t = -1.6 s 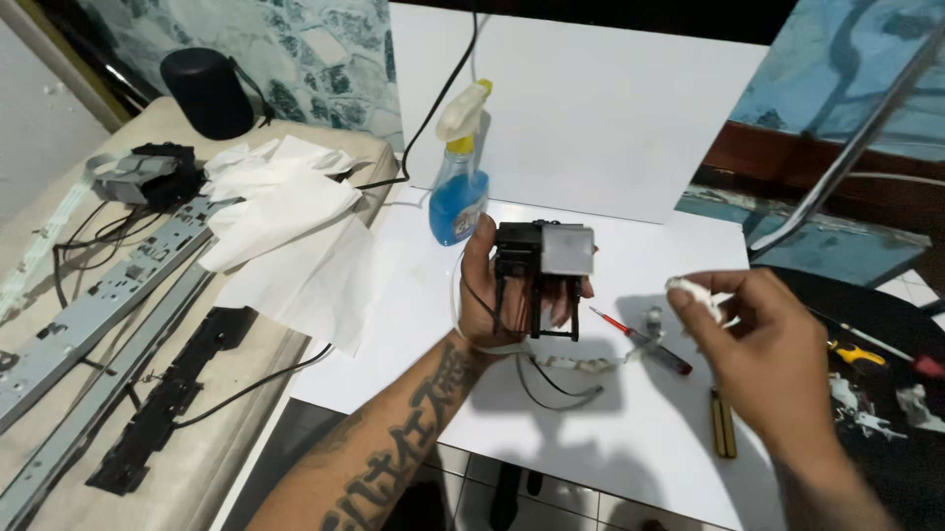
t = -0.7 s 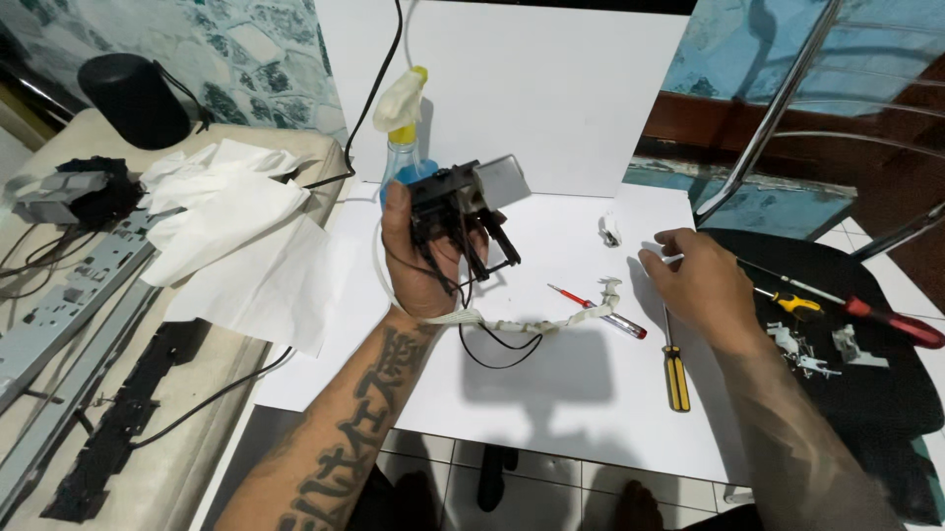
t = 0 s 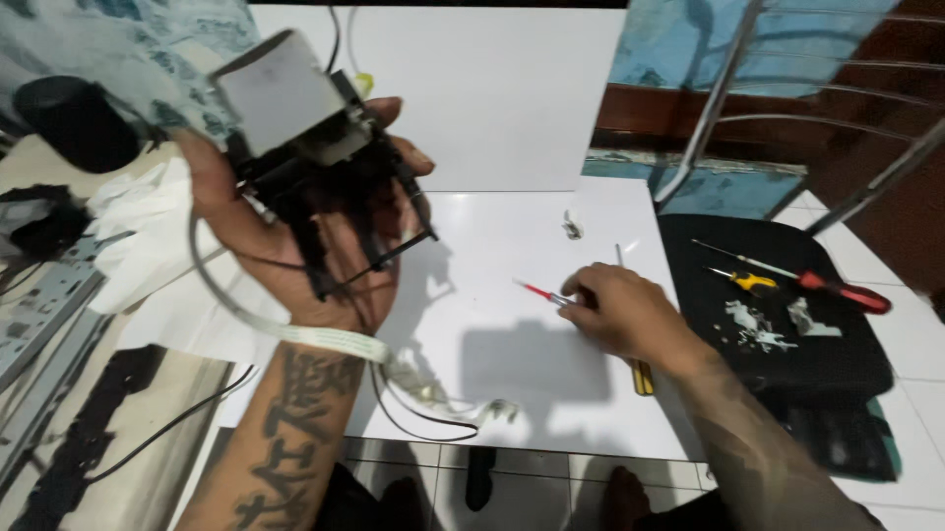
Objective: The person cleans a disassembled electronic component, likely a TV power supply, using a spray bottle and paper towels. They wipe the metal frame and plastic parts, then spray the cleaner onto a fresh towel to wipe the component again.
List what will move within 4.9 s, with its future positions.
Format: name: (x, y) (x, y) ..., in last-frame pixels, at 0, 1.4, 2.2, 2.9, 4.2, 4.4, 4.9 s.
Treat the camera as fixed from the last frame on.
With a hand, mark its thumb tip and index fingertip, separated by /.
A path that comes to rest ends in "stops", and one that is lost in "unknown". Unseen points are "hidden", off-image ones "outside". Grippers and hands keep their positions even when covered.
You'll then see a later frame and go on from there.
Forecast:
black printer carriage with ribbon cable and belt: (325, 174) (464, 242) (473, 228) (431, 204) (408, 199) (400, 198) (389, 193)
small red tester screwdriver: (564, 302) hidden (689, 302) stops
left hand: (190, 149)/(376, 107) (425, 218)/(468, 194) (525, 303)/(446, 172) (500, 248)/(393, 163) (475, 228)/(377, 166) (465, 220)/(371, 168) (443, 202)/(361, 170)
right hand: (566, 310)/(570, 300) (638, 256)/(637, 241) (526, 358)/(515, 309) (577, 300)/(572, 287) (623, 338)/(608, 337) (639, 322)/(627, 318) (599, 418)/(577, 380)

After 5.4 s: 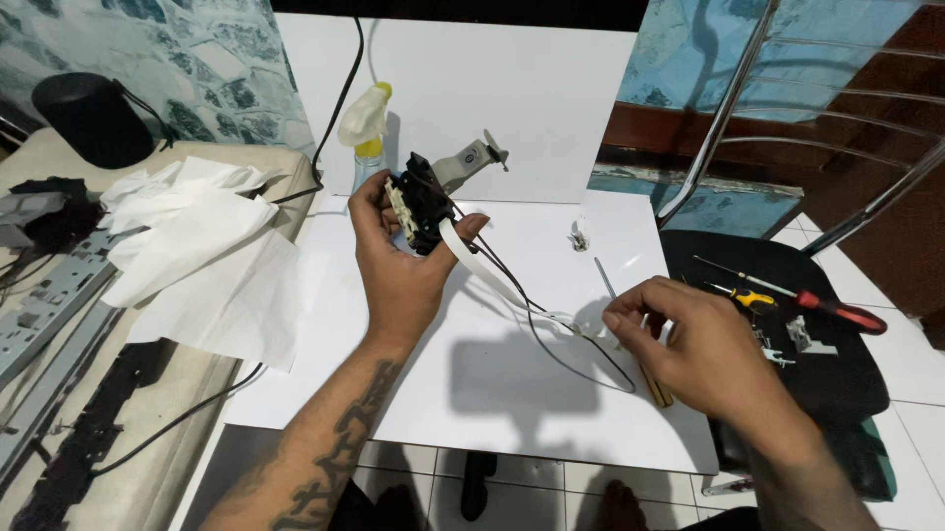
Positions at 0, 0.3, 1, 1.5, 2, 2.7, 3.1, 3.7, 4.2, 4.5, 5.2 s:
black printer carriage with ribbon cable and belt: (419, 204) (418, 202) (434, 209) (438, 213) (462, 247) (465, 253) stops
left hand: (475, 220)/(394, 178) (473, 221)/(393, 178) (492, 230)/(400, 181) (493, 232)/(403, 189) (515, 289)/(447, 231) (484, 301)/(444, 221) (418, 266)/(430, 202) (584, 398)/(547, 411) (594, 367)/(595, 368) (582, 356)/(586, 358) (578, 350)/(575, 358)
right hand: (612, 320)/(615, 323) (598, 373)/(619, 372) (599, 342)/(603, 327) (578, 327)/(567, 315) (585, 334)/(581, 326) (588, 357)/(580, 346) (594, 354)/(588, 344) (596, 339)/(601, 343) (588, 334)/(582, 351) stops

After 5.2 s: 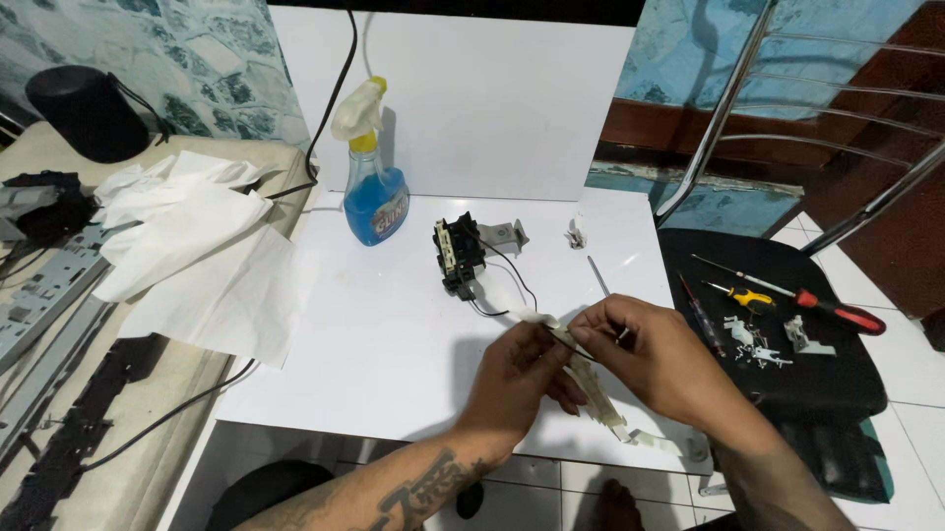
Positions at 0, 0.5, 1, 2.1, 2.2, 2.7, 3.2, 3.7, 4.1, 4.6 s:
left hand: (570, 346)/(568, 354) (572, 353)/(576, 363) (556, 361)/(561, 350) (463, 387)/(456, 393) (447, 380)/(446, 393) (449, 380)/(450, 386) (467, 378)/(467, 378) (467, 378)/(468, 373) (452, 355)/(464, 349) (461, 419)/(461, 369)
right hand: (576, 333)/(578, 345) (579, 330)/(579, 341) (565, 363)/(548, 344) (552, 262)/(550, 229) (535, 251)/(535, 220) (535, 262)/(517, 213) (553, 383)/(551, 350) (558, 363)/(571, 362) (502, 371)/(502, 363) (442, 328)/(445, 337)

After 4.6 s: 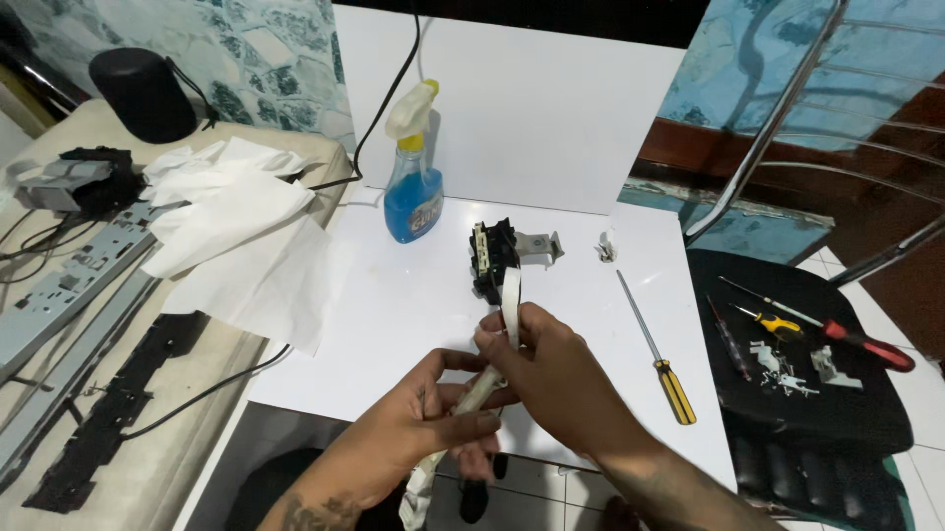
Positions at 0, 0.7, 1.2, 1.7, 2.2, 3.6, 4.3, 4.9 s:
black printer carriage with ribbon cable and belt: (495, 258) (495, 258) (495, 258) (493, 260) (486, 260) (473, 235) stops
left hand: (494, 420)/(493, 371) (431, 382)/(428, 391) (446, 421)/(426, 420) (470, 403)/(453, 385) (521, 399)/(525, 395) (399, 354)/(447, 375) (384, 394)/(448, 414) (451, 397)/(469, 419)
right hand: (480, 330)/(480, 339) (523, 327)/(523, 319) (510, 321)/(508, 328) (529, 319)/(524, 328) (507, 366)/(492, 344) (569, 277)/(553, 290) (612, 242)/(602, 254) (555, 286)/(551, 287)

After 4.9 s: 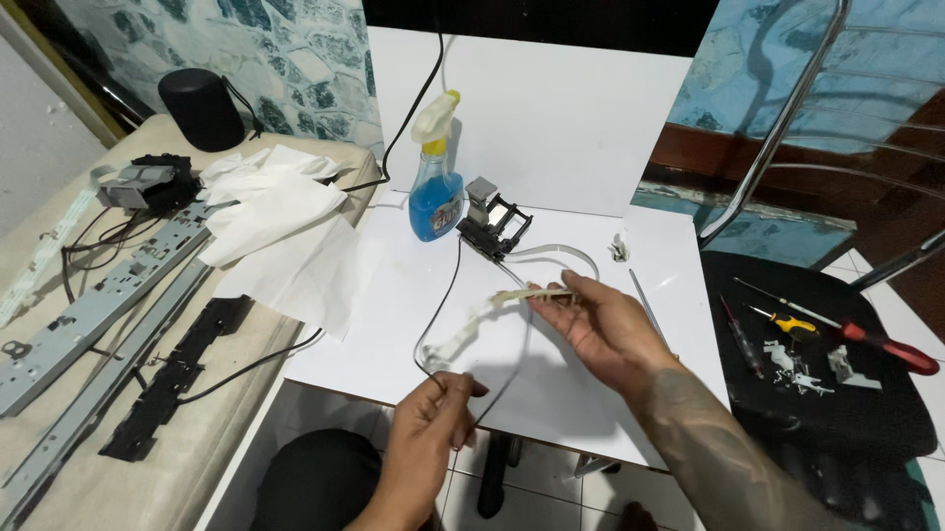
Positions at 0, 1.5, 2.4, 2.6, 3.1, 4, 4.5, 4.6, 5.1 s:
black printer carriage with ribbon cable and belt: (493, 226) (494, 228) (553, 218) (571, 225) (594, 231) (581, 266) (576, 289) (573, 294) (571, 299)
left hand: (465, 377)/(482, 399) (453, 262)/(440, 258) (502, 254)/(505, 256) (547, 266)/(551, 267) (590, 277)/(578, 230) (599, 191)/(591, 168) (634, 170)/(615, 158) (642, 167)/(619, 148) (661, 212)/(642, 179)
right hand: (565, 278)/(561, 280) (513, 248)/(489, 208) (540, 243)/(557, 175) (558, 255)/(577, 182) (601, 266)/(617, 185) (576, 295)/(616, 199) (570, 308)/(672, 208) (567, 311)/(662, 220) (565, 326)/(610, 238)

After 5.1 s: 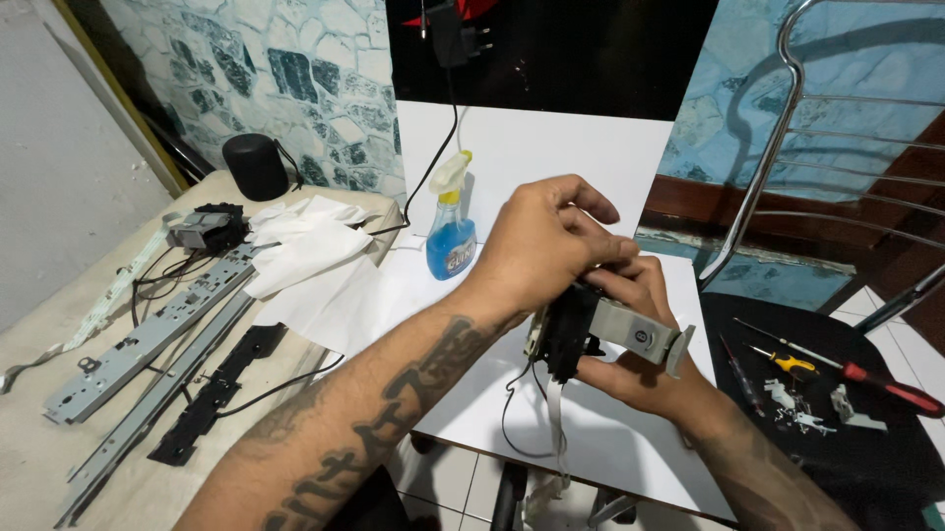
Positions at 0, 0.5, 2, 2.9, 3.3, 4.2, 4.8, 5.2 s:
black printer carriage with ribbon cable and belt: (565, 330) (592, 306) (583, 286) (586, 295) (584, 293) (641, 267) (641, 273) (653, 286)
left hand: (629, 251)/(615, 224) (581, 224)/(567, 215) (540, 321)/(547, 314) (550, 388)/(556, 327) (553, 396)/(541, 324) (238, 229)/(227, 244) (314, 283)/(276, 223) (318, 241)/(317, 219)
right hand: (558, 354)/(592, 274) (573, 322)/(615, 262) (561, 320)/(565, 289) (559, 347)/(566, 301) (556, 339)/(552, 315) (616, 308)/(620, 260) (617, 319)/(672, 323) (627, 336)/(681, 328)

